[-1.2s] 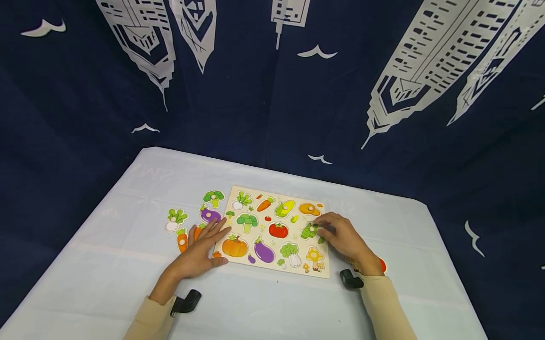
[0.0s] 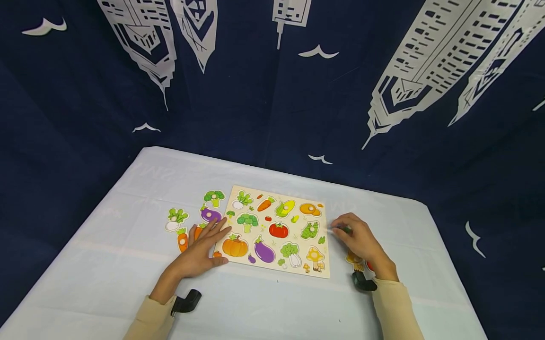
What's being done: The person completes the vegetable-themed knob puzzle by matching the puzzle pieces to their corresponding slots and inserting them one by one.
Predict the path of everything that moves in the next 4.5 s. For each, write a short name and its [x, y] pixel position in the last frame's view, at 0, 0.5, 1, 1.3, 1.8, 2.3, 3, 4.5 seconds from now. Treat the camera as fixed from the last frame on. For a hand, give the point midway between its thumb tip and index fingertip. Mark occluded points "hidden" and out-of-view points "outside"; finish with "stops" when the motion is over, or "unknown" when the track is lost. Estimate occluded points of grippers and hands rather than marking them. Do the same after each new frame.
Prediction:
right hand: [338, 228] [347, 229] [349, 232] stops

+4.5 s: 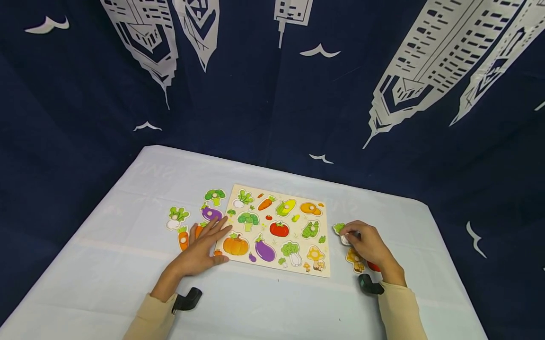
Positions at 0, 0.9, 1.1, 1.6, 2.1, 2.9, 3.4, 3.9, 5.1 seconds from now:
green and white cabbage puzzle piece: [343, 233] [341, 234] [336, 235] [331, 237] [325, 239] [314, 243] [305, 246] [300, 249] [291, 253]
right hand: [350, 235] [346, 236] [343, 238] [337, 239] [330, 242] [319, 246] [310, 250] [306, 253] [296, 257]

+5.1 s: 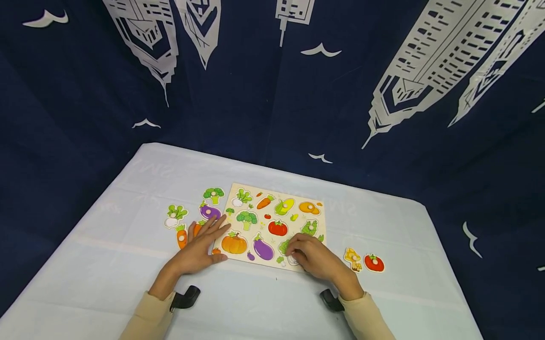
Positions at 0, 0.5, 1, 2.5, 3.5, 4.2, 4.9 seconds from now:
right hand: [295, 255] [294, 255] [299, 248] [343, 241] [358, 250] [359, 257] [359, 261]

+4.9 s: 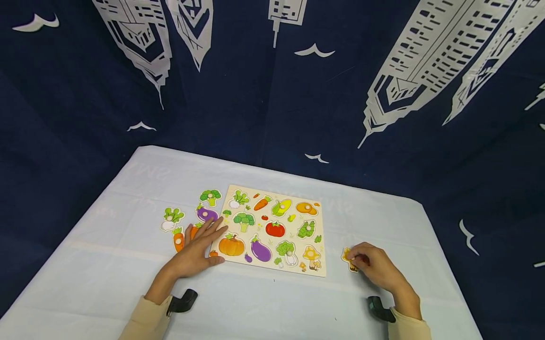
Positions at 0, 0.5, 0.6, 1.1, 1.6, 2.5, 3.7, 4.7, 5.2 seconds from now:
yellow mushroom puzzle piece: [350, 259] [350, 258] [353, 255] [362, 249] [350, 245] [329, 248] [313, 257] stops
right hand: [356, 260] [357, 257] [360, 255] [368, 250] [357, 246] [333, 250] [316, 258] stops

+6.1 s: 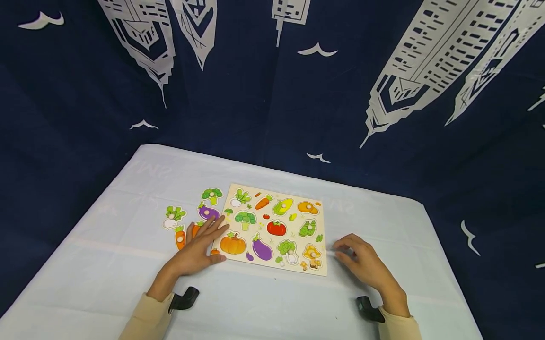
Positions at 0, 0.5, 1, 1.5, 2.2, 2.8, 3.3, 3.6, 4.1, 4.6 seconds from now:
red tomato puzzle piece: [373, 262] [373, 262] [373, 262] [373, 262] [372, 262] [372, 261] [370, 260] [367, 257] [359, 253] [352, 247]
right hand: [340, 252] [353, 252] [373, 252] [375, 257] [378, 261] [377, 262] [376, 260] [373, 257] [364, 253] [356, 247]

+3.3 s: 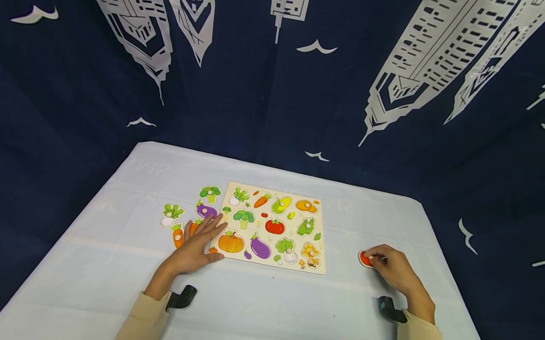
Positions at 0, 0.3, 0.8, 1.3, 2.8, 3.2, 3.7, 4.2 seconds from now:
red tomato puzzle piece: [368, 259] [365, 256] [357, 252] [350, 245] [319, 238] [311, 232] [296, 226] [281, 226]
right hand: [374, 258] [372, 255] [363, 252] [355, 245] [323, 239] [315, 234] [299, 227] [285, 226]

